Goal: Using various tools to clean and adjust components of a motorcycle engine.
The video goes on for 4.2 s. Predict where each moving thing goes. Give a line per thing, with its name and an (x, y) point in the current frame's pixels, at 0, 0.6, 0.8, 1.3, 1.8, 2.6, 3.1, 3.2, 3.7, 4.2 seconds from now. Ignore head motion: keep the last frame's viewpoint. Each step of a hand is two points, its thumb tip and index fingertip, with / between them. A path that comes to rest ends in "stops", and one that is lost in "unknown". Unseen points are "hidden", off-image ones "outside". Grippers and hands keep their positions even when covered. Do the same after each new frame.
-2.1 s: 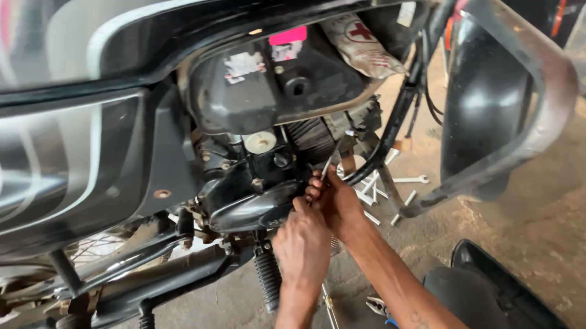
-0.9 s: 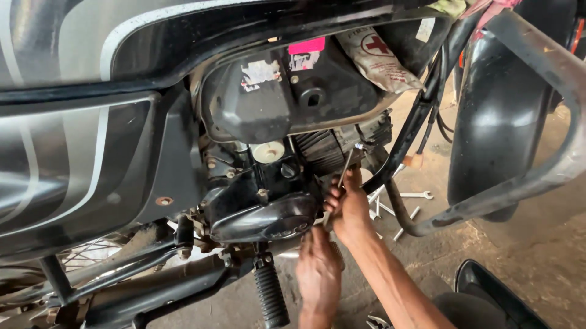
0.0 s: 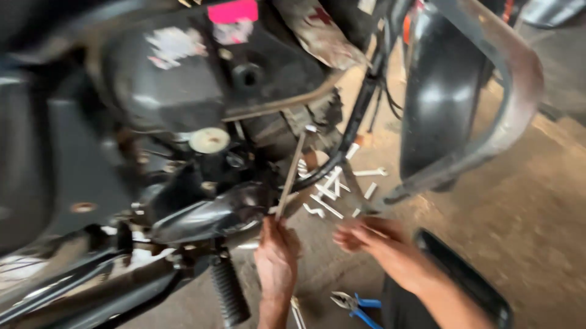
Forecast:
long steel combination spanner: (290, 176) (292, 175) (283, 185) (283, 196) (277, 183) (289, 183) (297, 187) (294, 187) (278, 180) (285, 183)
left hand: (281, 224)/(280, 225) (280, 227)/(282, 226) (271, 228)/(272, 230) (270, 242)/(267, 231) (252, 232)/(251, 230) (269, 249)/(266, 239) (278, 253)/(274, 233) (274, 252)/(263, 238) (257, 238)/(254, 219) (258, 222)/(260, 224)
right hand: (361, 229)/(345, 227) (528, 207)/(518, 212) (438, 227)/(433, 228) (304, 165)/(296, 170) (300, 146)/(289, 153) (308, 147)/(295, 161) (314, 146)/(302, 160) (315, 146)/(302, 161) (307, 134)/(298, 145) (316, 145)/(304, 152)

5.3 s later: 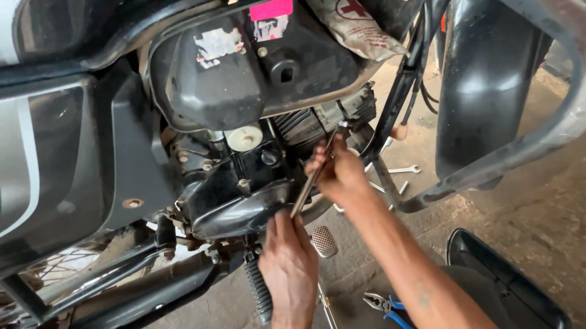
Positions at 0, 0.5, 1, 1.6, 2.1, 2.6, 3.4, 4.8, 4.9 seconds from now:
long steel combination spanner: (315, 175) (319, 178) (326, 178) (324, 178) (323, 180) (323, 177) (317, 190) (327, 188) (326, 191)
left hand: (293, 217)/(292, 223) (302, 222)/(297, 222) (304, 227)/(300, 227) (300, 224)/(297, 220) (308, 228)/(301, 223) (314, 232)/(299, 216) (267, 255)/(263, 244) stops
right hand: (342, 135)/(326, 142) (349, 136)/(333, 146) (348, 141)/(332, 155) (350, 140)/(334, 154) (343, 145)/(328, 160) (340, 144)/(325, 156) (346, 143)/(331, 155) (344, 146)/(330, 160) (348, 147)/(334, 162)

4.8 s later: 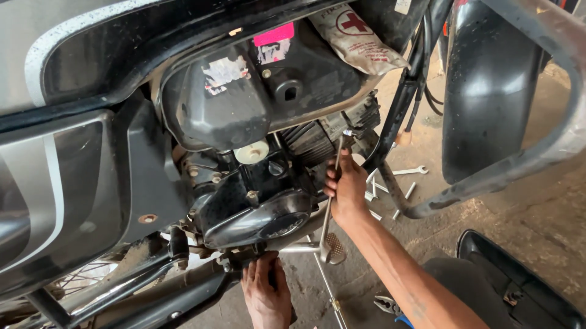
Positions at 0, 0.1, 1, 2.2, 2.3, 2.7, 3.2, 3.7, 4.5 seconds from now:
long steel combination spanner: (331, 195) (331, 197) (329, 194) (362, 324) (362, 327) (362, 320) stops
right hand: (347, 152)/(334, 166) (351, 153)/(338, 168) (347, 150)/(334, 161) (353, 286)/(350, 301) (347, 297)/(354, 297) (359, 166)/(356, 160) (351, 121)/(348, 130) stops

